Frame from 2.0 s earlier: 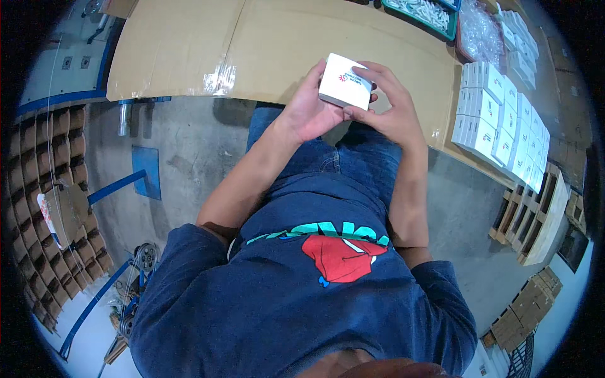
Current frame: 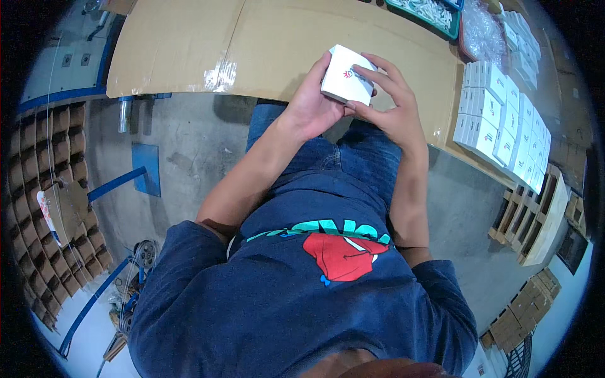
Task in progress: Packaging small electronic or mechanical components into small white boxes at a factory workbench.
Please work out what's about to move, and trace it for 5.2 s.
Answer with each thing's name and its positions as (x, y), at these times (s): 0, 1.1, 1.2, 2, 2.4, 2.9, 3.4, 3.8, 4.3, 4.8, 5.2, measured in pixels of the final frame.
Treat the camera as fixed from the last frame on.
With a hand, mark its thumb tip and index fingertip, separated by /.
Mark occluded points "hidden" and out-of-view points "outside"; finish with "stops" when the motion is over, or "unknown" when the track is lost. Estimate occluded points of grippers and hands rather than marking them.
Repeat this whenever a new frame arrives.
small white plastic box with logo lid: (348, 77) (340, 72) (337, 72) (310, 80) (339, 58) (346, 60) (337, 61) (359, 75) (360, 81) (352, 78) (355, 75)
left hand: (324, 54)/(360, 59) (328, 78)/(341, 66) (322, 81)/(337, 68) (294, 103)/(320, 70) (331, 75)/(337, 58) (345, 77)/(343, 60) (335, 68)/(335, 56) (349, 91)/(351, 69) (352, 95)/(354, 75) (342, 67)/(354, 51) (318, 55)/(352, 54)
right hand: (354, 105)/(356, 69) (349, 103)/(371, 105) (345, 106)/(370, 106) (330, 109)/(356, 82) (357, 79)/(367, 63) (374, 75)/(373, 64) (368, 71)/(362, 63) (377, 77)/(376, 58) (377, 84)/(380, 65) (341, 109)/(368, 50) (360, 98)/(396, 48)

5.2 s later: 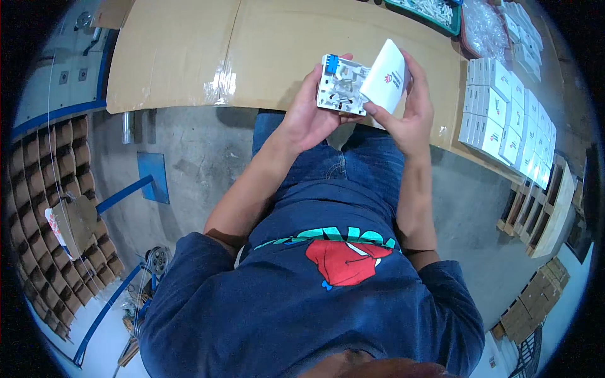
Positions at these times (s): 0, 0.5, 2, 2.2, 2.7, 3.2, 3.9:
small white plastic box with logo lid: (357, 83) (350, 87) (350, 74) (345, 80) (338, 82) (350, 80) (357, 89)
left hand: (317, 64)/(352, 60) (325, 66)/(358, 71) (337, 87)/(340, 68) (332, 94)/(336, 76) (329, 99)/(332, 82) (336, 93)/(340, 75) (339, 104)/(345, 81)
right hand: (363, 108)/(398, 53) (342, 118)/(360, 62) (351, 104)/(360, 87) (350, 107)/(359, 93) (349, 109)/(360, 99) (354, 85)/(368, 59) (364, 101)/(368, 76)

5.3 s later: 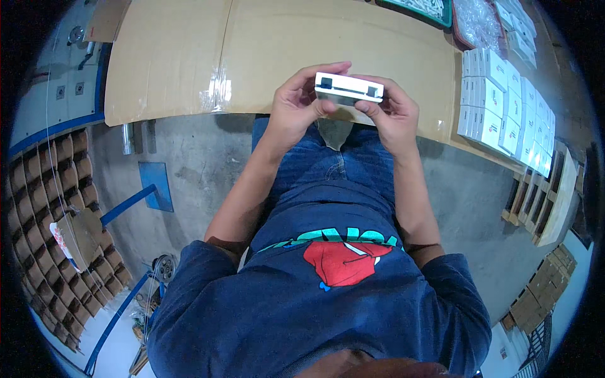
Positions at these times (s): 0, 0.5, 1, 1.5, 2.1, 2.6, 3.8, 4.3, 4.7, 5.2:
small white plastic box with logo lid: (348, 89) (329, 87) (342, 98) (341, 93) (336, 84) (341, 75) (353, 87) stops
left hand: (339, 104)/(339, 67) (327, 88)/(318, 73) (336, 95)/(335, 82) (328, 88)/(335, 81) (314, 80)/(327, 72) (310, 79)/(331, 72) (334, 87)/(334, 70) stops
right hand: (355, 104)/(358, 79) (352, 93)/(356, 66) (352, 88)/(352, 81) (352, 82)/(351, 78) (347, 90)/(349, 74) (353, 89)/(354, 71) (361, 99)/(360, 79) stops

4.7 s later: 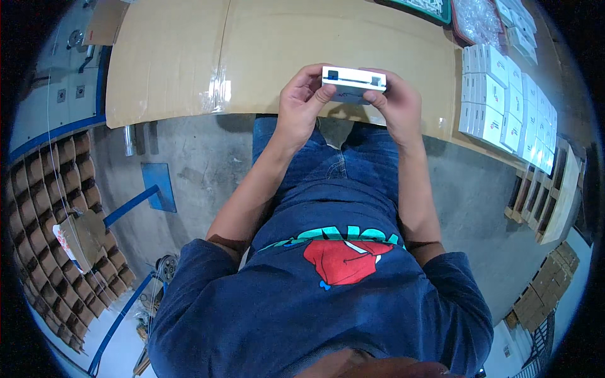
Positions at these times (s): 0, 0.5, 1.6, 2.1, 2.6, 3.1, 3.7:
small white plastic box with logo lid: (354, 83) (353, 82) (350, 85) (343, 87) (343, 96) (343, 97) (350, 86)
left hand: (333, 84)/(331, 68) (334, 88)/(332, 67) (331, 87)/(331, 67) (338, 92)/(335, 70) (343, 104)/(344, 88) (340, 104)/(341, 89) (330, 95)/(331, 74)
right hand: (362, 94)/(362, 71) (362, 96)/(362, 74) (357, 95)/(358, 72) (356, 93)/(358, 73) (351, 90)/(349, 80) (351, 99)/(352, 87) (360, 103)/(361, 79)

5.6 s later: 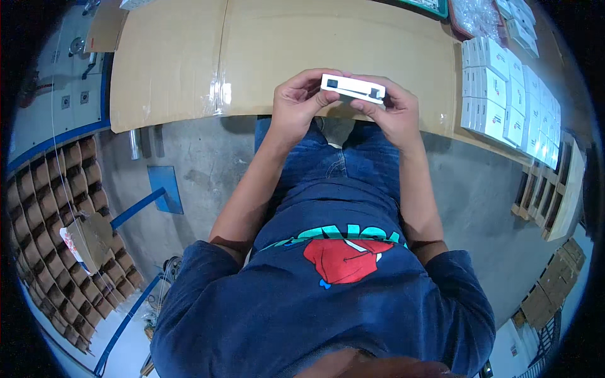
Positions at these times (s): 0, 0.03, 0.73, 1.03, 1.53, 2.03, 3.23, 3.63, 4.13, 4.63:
small white plastic box with logo lid: (353, 89) (353, 89) (350, 86) (348, 88) (350, 84) (351, 80) (361, 80) (375, 60) outside outside
left hand: (337, 95)/(337, 73) (338, 94)/(338, 72) (339, 95)/(335, 73) (335, 92)/(333, 75) (335, 88)/(335, 71) (339, 87)/(337, 66) (343, 89)/(339, 60) (341, 86)/(354, 59) (269, 75)/(259, 65) (275, 74)/(263, 65)
right hand: (353, 105)/(354, 80) (353, 104)/(354, 79) (358, 101)/(359, 80) (356, 101)/(357, 81) (360, 95)/(359, 77) (356, 97)/(360, 66) (372, 94)/(383, 61) (362, 76)/(365, 56) (313, 6)/outside outside

